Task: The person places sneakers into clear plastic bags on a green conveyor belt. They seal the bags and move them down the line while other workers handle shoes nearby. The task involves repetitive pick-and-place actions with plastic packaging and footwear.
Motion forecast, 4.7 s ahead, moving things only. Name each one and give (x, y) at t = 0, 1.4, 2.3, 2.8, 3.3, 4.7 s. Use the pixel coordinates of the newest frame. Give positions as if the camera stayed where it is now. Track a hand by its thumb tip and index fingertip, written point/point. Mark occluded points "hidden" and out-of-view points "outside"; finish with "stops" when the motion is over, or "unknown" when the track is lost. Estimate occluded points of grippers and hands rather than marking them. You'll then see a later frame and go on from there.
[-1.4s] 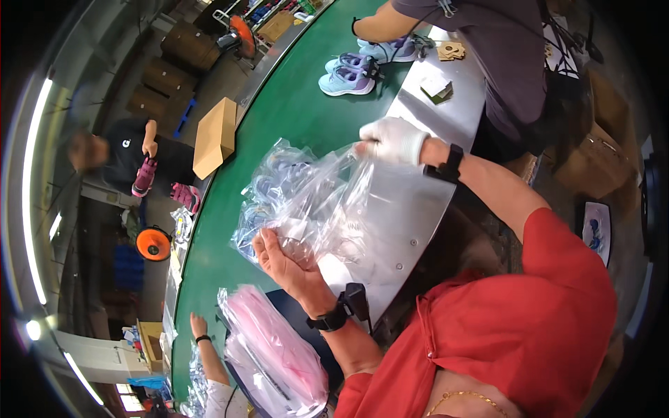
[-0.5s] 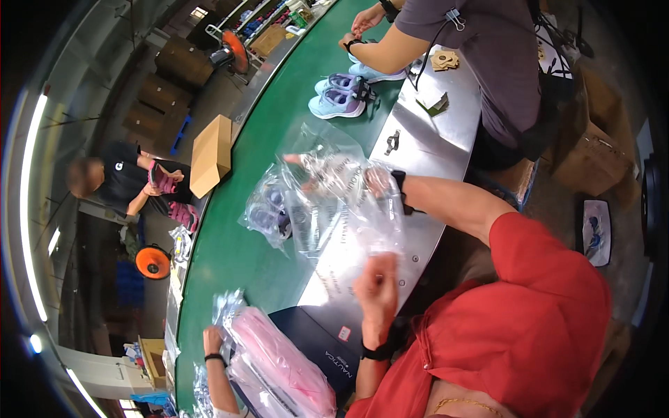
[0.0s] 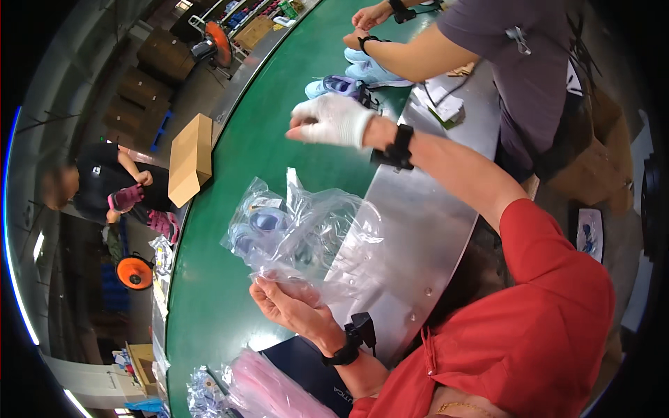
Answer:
pair of blue and purple sneakers: (337, 90) (371, 245) (355, 251) (289, 215) (274, 206) (267, 243)
clear plastic bag: (319, 235) (319, 244) (319, 235) (298, 227) (278, 210) (267, 238)
clear plastic bag: hidden hidden hidden hidden (312, 292) (375, 291)
left hand: (260, 280)/(276, 280) (307, 217)/(318, 225) (309, 244)/(313, 244) (343, 282)/(340, 291) (288, 281)/(291, 278) (427, 312)/(427, 308)
right hand: (302, 146)/(301, 136) (411, 301)/(406, 285) (366, 296)/(366, 287) (309, 250)/(310, 246) (312, 258)/(311, 253) (334, 291)/(318, 284)

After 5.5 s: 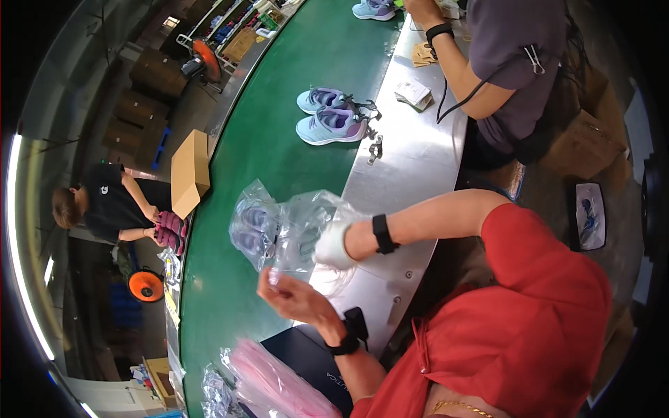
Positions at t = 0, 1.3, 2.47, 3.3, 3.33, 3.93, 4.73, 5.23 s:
pair of blue and purple sneakers: (330, 117) (265, 144) (309, 244) (244, 270) stops
clear plastic bag: (314, 235) (301, 239) (312, 232) (245, 272) stops
left hand: (278, 278)/(270, 273) (253, 258)/(247, 253) (384, 244)/(384, 238) (330, 376)/(302, 366) (318, 391)/(296, 381) (290, 380)/(285, 376) (290, 386)/(288, 379) (294, 385)/(296, 382)
right hand: (328, 261)/(323, 256) (322, 111)/(318, 127) (343, 255)/(338, 247) (305, 269)/(304, 257) (308, 269)/(309, 258) (316, 290)/(315, 282) (328, 279)/(330, 272) (336, 270)/(336, 264)

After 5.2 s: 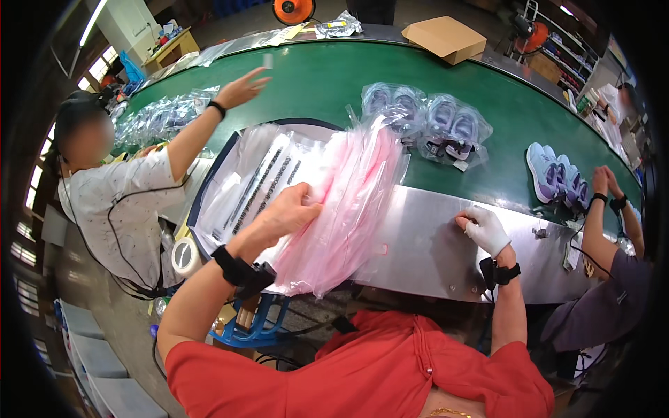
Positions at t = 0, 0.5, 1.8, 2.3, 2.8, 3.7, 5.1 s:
pair of blue and purple sneakers: (545, 172) (545, 172) (545, 172) (545, 172) (545, 172) (545, 172) (507, 223)
bunch of clear bags with pink strips: (303, 188) (275, 188) (527, 199) (554, 229) (503, 234) (523, 143) (561, 215)
clear plastic bag: hidden hidden (555, 249) hidden hidden (571, 197) (555, 234)
left hand: (317, 205)/(314, 205) (251, 154)/(255, 160) (535, 168)/(531, 166) (553, 285)/(558, 281) (516, 290)/(509, 288) (528, 127)/(517, 136) (575, 238)/(566, 237)
right hand: (462, 222)/(461, 220) (471, 225)/(469, 225) (548, 234)/(542, 243) (515, 238)/(517, 223) (484, 206)/(483, 194) (538, 211)/(534, 202) (506, 274)/(514, 265)

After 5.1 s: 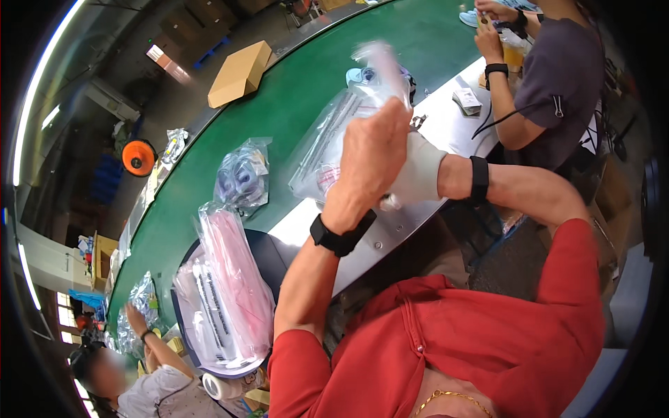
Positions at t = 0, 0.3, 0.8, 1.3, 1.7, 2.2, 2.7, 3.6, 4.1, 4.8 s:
pair of blue and purple sneakers: (361, 162) (384, 194) hidden hidden hidden (252, 161) stops
pair of blue and purple sneakers: (368, 79) (368, 79) (368, 79) (368, 79) (368, 79) (368, 79) (368, 79) (368, 79) (334, 90) (350, 101)
bunch of clear bags with pink strips: (345, 125) (342, 104) (393, 172) (369, 157) (360, 143) (268, 168) (295, 169) (291, 142) (259, 120) (254, 144)
clear plastic bag: (334, 157) (363, 191) (375, 142) (345, 184) (335, 131) (253, 161) stops
clear plastic bag: hidden hidden hidden hidden hidden hidden (365, 160) (348, 156) (308, 80) (317, 148)
left hand: (394, 112)/(384, 124) (368, 91)/(361, 94) (400, 215)/(400, 215) (414, 179)/(414, 179) (364, 182)/(356, 183) (244, 188)/(250, 188) (263, 184)/(269, 184) (284, 172)/(282, 170) (256, 124)/(261, 138) (260, 115)/(264, 128)
right hand: (386, 202)/(389, 187) (401, 252)/(409, 226) (392, 217)/(394, 206) (371, 220)/(364, 215) (334, 166)/(330, 164) (287, 175)/(287, 173) (352, 167)/(359, 170) (327, 192)/(325, 186) (341, 121)/(348, 107) (411, 104)/(397, 106)

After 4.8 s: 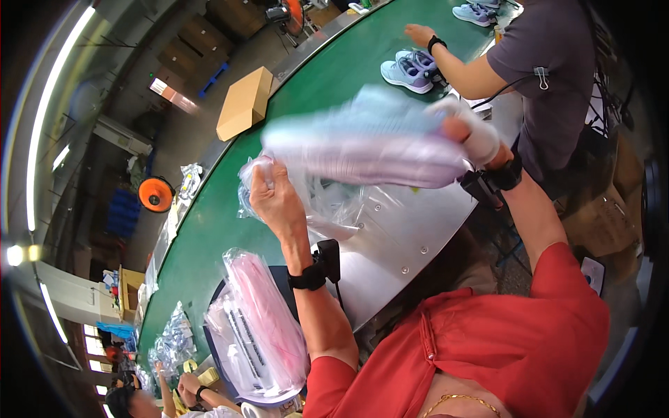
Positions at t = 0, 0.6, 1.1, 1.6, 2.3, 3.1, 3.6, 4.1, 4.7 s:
pair of blue and purple sneakers: (366, 141) (392, 214) (397, 165) (388, 203) (336, 189) (278, 175) stops
pair of blue and purple sneakers: (410, 71) (410, 71) (410, 71) (410, 71) (410, 71) (410, 71) (410, 71) (410, 71) (376, 101)
bunch of clear bags with pink strips: (274, 186) (341, 134) (372, 180) (398, 137) (288, 162) (321, 199) (378, 207) (305, 190) (308, 172)
clear plastic bag: (340, 207) (368, 210) (387, 192) (405, 188) (310, 171) (280, 170) stops
clear plastic bag: hidden hidden hidden hidden hidden (355, 183) (344, 189) (334, 195) (342, 172)
left hand: (276, 156)/(282, 168) (360, 121)/(355, 122) (393, 191)/(386, 198) (399, 164)/(383, 177) (320, 191)/(318, 196) (254, 226)/(261, 222) (430, 257)/(425, 266) (273, 197)/(281, 197) (284, 172)/(293, 185)
right hand: (428, 129)/(413, 131) (407, 254)/(406, 246) (375, 207)/(378, 197) (365, 246)/(356, 241) (285, 206)/(280, 197) (388, 158)/(396, 156) (356, 201)/(354, 193) (346, 223)/(345, 220) (386, 124)/(392, 110)

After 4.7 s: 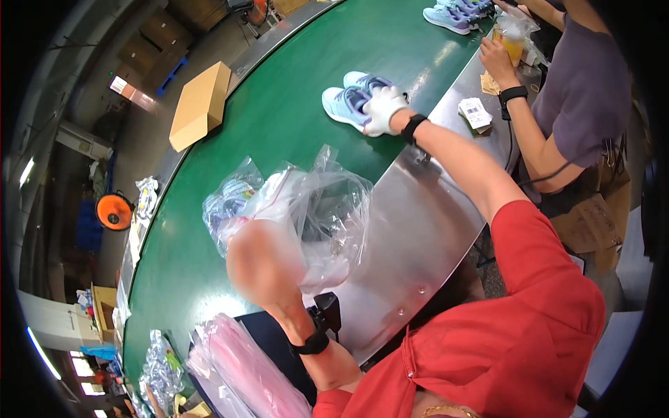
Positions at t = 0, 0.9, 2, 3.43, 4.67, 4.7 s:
pair of blue and purple sneakers: (355, 102) (383, 265) (356, 256) (279, 189) stops
bunch of clear bags with pink strips: (282, 219) (327, 236) (308, 224) (309, 242) (276, 253) (277, 251)
clear plastic bag: (329, 219) (336, 266) (348, 256) (284, 187) stops
clear plastic bag: hidden hidden hidden (351, 255) (328, 239) (334, 240)
left hand: (251, 224)/(265, 238) (379, 218)/(371, 230) (332, 233)/(334, 238) (253, 269)/(258, 263) (249, 257)/(257, 259) (252, 251)/(259, 254)
right hand: (367, 130)/(373, 112) (392, 278)/(394, 255) (347, 297)/(347, 291) (358, 219)/(360, 213) (340, 268)/(336, 258) (346, 273)/(337, 266)

